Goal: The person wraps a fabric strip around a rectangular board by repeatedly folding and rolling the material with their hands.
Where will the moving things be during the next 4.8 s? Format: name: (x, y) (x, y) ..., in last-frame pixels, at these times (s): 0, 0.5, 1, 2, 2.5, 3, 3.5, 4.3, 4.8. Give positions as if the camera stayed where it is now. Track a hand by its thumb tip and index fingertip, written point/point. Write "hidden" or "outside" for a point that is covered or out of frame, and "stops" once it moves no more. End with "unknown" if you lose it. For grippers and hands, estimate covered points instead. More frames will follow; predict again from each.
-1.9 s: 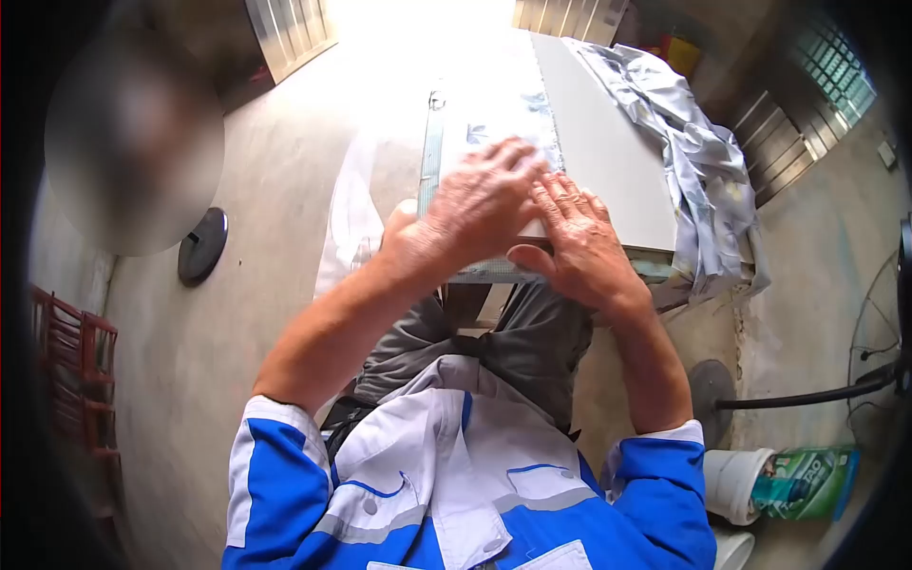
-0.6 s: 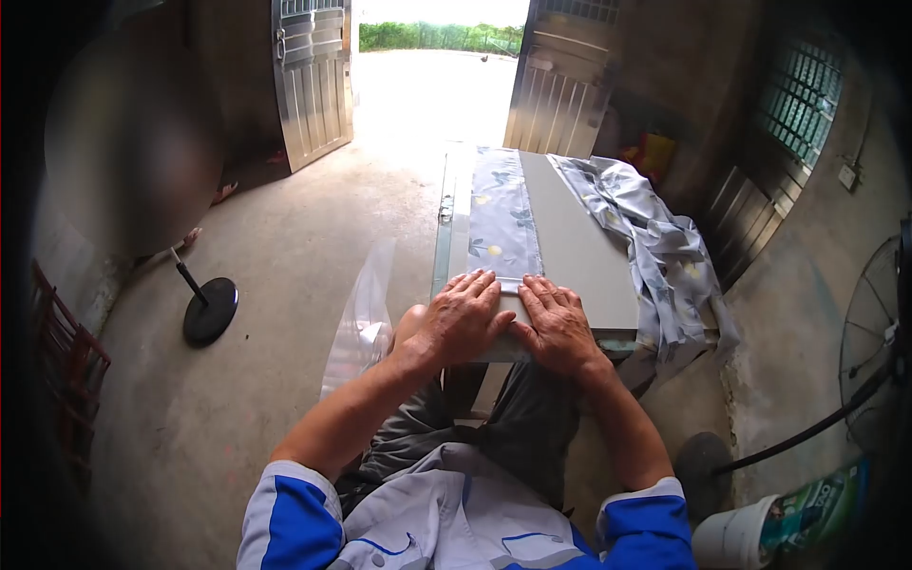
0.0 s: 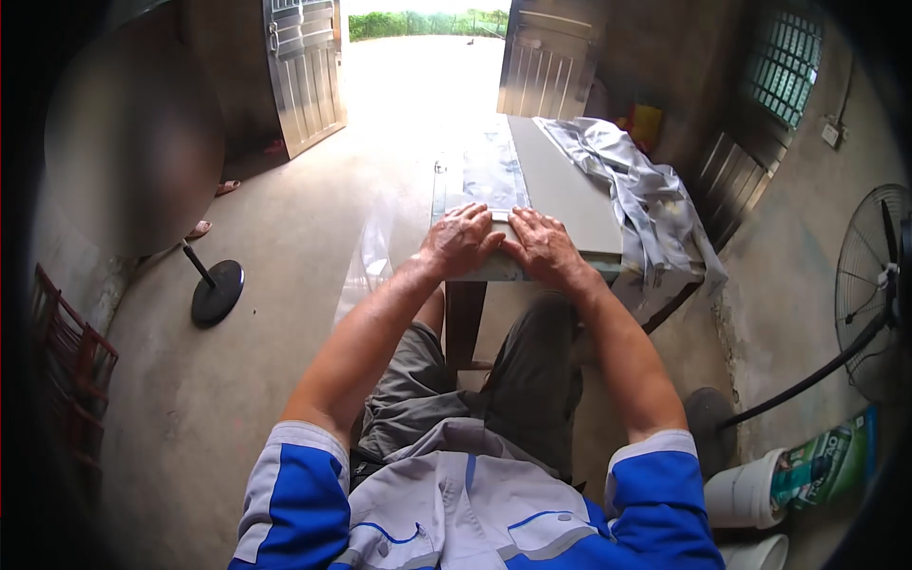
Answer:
pale blue floral fabric strip: (494, 174) (493, 199) (477, 188) (490, 171) stops
left hand: (500, 235)/(488, 215) (502, 232)/(491, 213) (501, 235)/(490, 216) (494, 229)/(485, 205) (485, 221)/(486, 206) (479, 210)/(484, 206) (473, 204)/(473, 194) (475, 208)/(461, 185) (476, 207)/(457, 180)
right hand: (501, 244)/(512, 214) (499, 237)/(511, 207) (502, 239)/(511, 210) (523, 229)/(515, 211) (524, 213)/(525, 209) (527, 214)/(521, 203) (525, 210)/(524, 195) (522, 211)/(533, 192) (466, 246)/(480, 202)

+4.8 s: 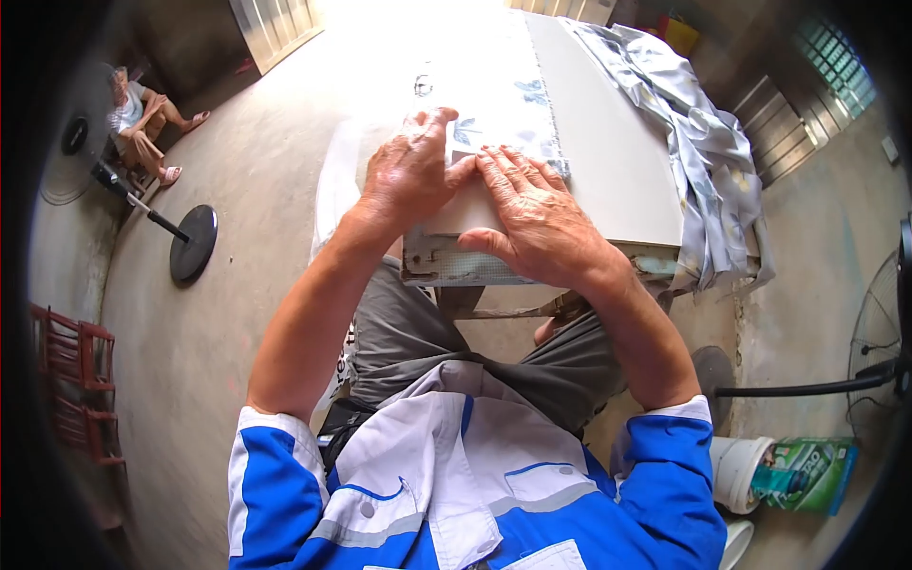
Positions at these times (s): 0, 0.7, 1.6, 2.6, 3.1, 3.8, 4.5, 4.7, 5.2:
pale blue floral fabric strip: (503, 100) (503, 102) (503, 133) (497, 127) (495, 124) (502, 116) (505, 108) (497, 118) (503, 135)
left hand: (477, 160)/(448, 113) (514, 198)/(521, 170) (491, 239)/(499, 209) (462, 205)/(465, 177) (467, 192)/(453, 159) (465, 190)/(448, 154) (521, 235)/(519, 174) (510, 244)/(498, 188) (491, 254)/(500, 217)
right hand: (460, 237)/(485, 155) (514, 235)/(543, 162) (553, 238)/(548, 205) (562, 204)/(559, 177) (555, 196)/(562, 167) (445, 265)/(467, 183) (492, 273)/(531, 189) (495, 276)/(528, 191) (533, 264)/(538, 218)

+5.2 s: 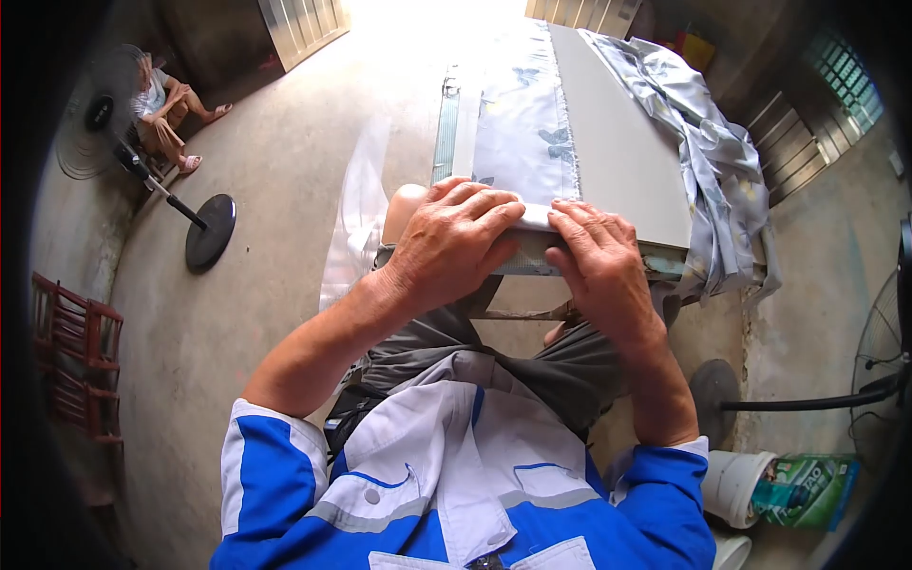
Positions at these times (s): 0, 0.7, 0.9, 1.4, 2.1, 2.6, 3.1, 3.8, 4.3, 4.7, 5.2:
left hand: (510, 244)/(521, 209) (493, 210)/(508, 190) (500, 200)/(502, 175) (505, 189)/(488, 156) (501, 193)/(474, 149) (540, 243)/(534, 192) (501, 230)/(509, 205) (495, 196)/(500, 175) (503, 190)/(488, 156) (499, 189)/(479, 144) (492, 185)/(473, 134)
right hand: (550, 256)/(556, 213) (577, 217)/(575, 192) (577, 206)/(579, 177) (569, 201)/(584, 170) (510, 264)/(540, 193) (527, 270)/(559, 199) (565, 238)/(565, 212) (575, 206)/(577, 182) (570, 197)/(584, 169) (495, 232)/(519, 173) (521, 268)/(560, 192)

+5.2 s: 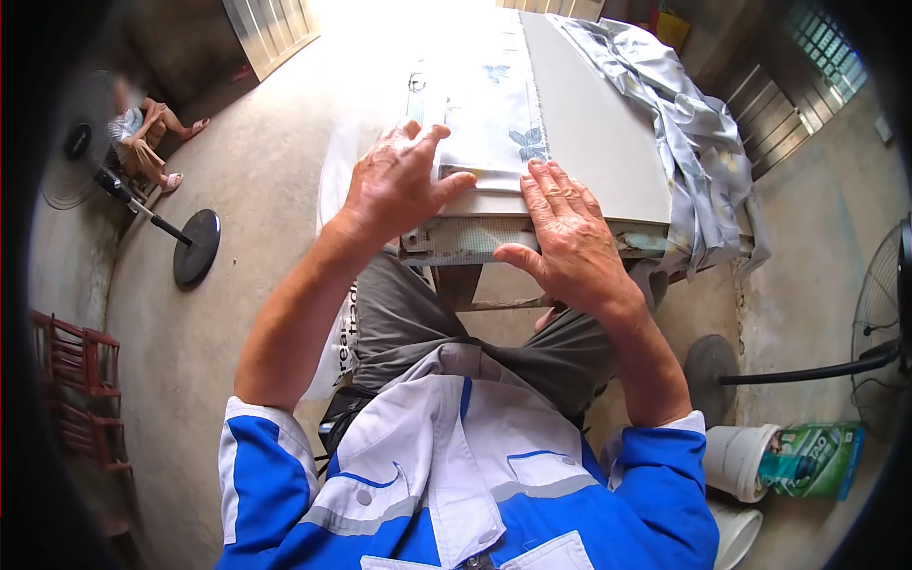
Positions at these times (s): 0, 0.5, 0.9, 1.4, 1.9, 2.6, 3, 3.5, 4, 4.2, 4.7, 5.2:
pale blue floral fabric strip: (497, 108) (489, 114) (490, 119) (489, 126) (487, 115) (488, 114) (495, 104) (493, 103) (491, 115) stops
left hand: (461, 174)/(438, 126) (496, 227)/(478, 172) (478, 227)/(478, 193) (463, 205)/(471, 187) (460, 180)/(459, 156) (464, 175)/(444, 143) (465, 174)/(441, 146) (508, 208)/(507, 159) (482, 218)/(486, 178) (479, 220)/(488, 185) (463, 201)/(474, 174) (464, 173)/(458, 141)
right hand: (495, 255)/(531, 176) (495, 253)/(528, 176) (527, 234)/(530, 191) (547, 207)/(541, 188) (545, 181)/(548, 155) (537, 178)/(558, 144) (437, 250)/(470, 166) (486, 259)/(522, 176) (500, 251)/(523, 182) (526, 233)/(525, 191) (542, 198)/(536, 181) (540, 177)/(548, 154)

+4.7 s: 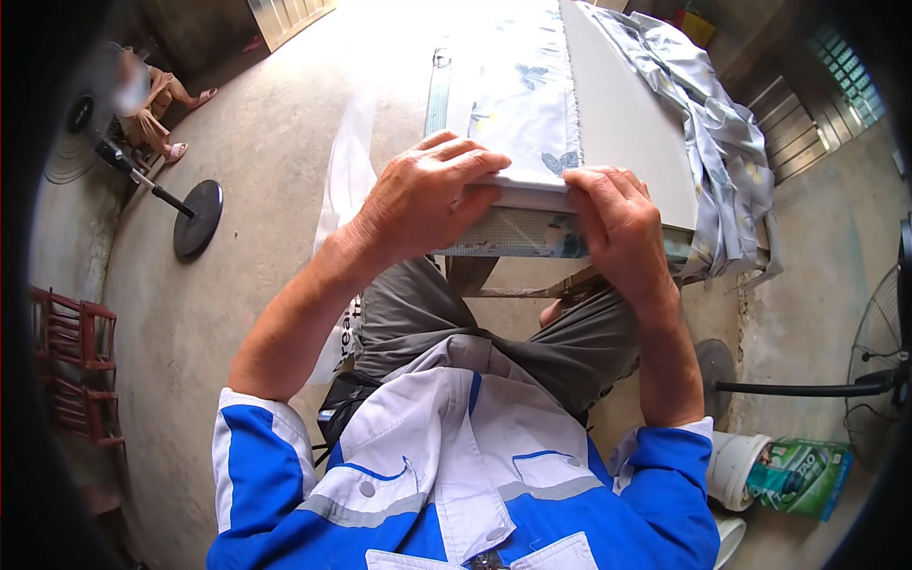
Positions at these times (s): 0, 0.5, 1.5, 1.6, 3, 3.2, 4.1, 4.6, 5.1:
pale blue floral fabric strip: (527, 108) (526, 101) (534, 86) (532, 91) (526, 109) (528, 108) (527, 98) (533, 90) (535, 91)
left hand: (491, 190)/(506, 162) (494, 159)/(488, 124) (493, 156)/(470, 121) (493, 159)/(468, 123) (497, 203)/(511, 169) (494, 198)/(507, 171) (499, 167)/(475, 129) (497, 165)/(471, 126) (501, 173)/(506, 144)
right hand: (575, 194)/(571, 175) (574, 172)/(584, 148) (476, 238)/(518, 154) (512, 242)/(550, 164) (574, 210)/(568, 185) (579, 204)/(575, 182) (572, 180)/(592, 153) (477, 243)/(520, 159) (509, 244)/(551, 169)

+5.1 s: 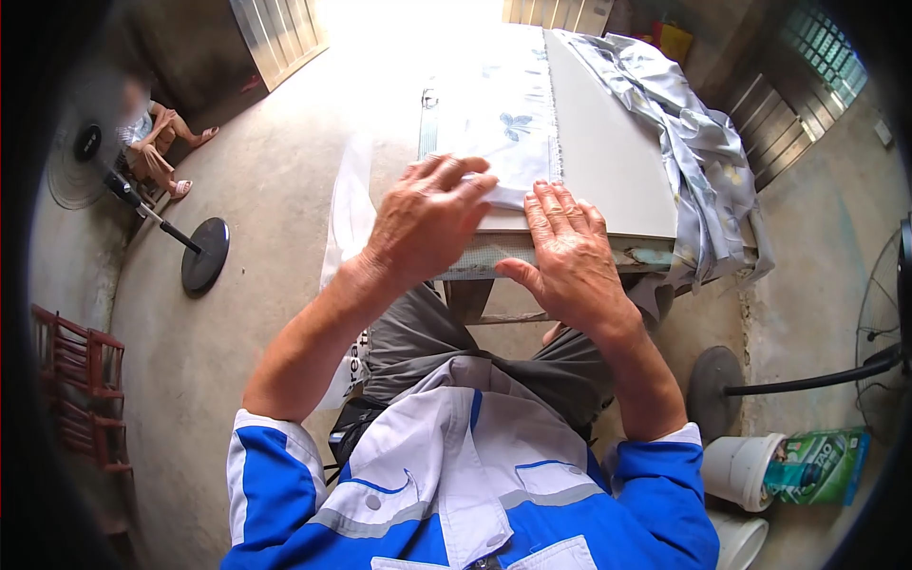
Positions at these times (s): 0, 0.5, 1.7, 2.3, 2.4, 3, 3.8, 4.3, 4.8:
left hand: (485, 201)/(487, 175) (493, 223)/(496, 203) (481, 190)/(474, 167) (486, 189)/(465, 157) (485, 190)/(463, 157) (485, 191)/(459, 156) (503, 227)/(507, 194) (502, 232)/(514, 207) (487, 213)/(497, 197)
right hand: (498, 265)/(532, 195) (538, 250)/(534, 211) (551, 198)/(557, 178) (553, 199)/(570, 174) (546, 199)/(563, 171) (496, 264)/(531, 192) (514, 261)/(533, 204) (550, 232)/(544, 209) (552, 223)/(554, 200)

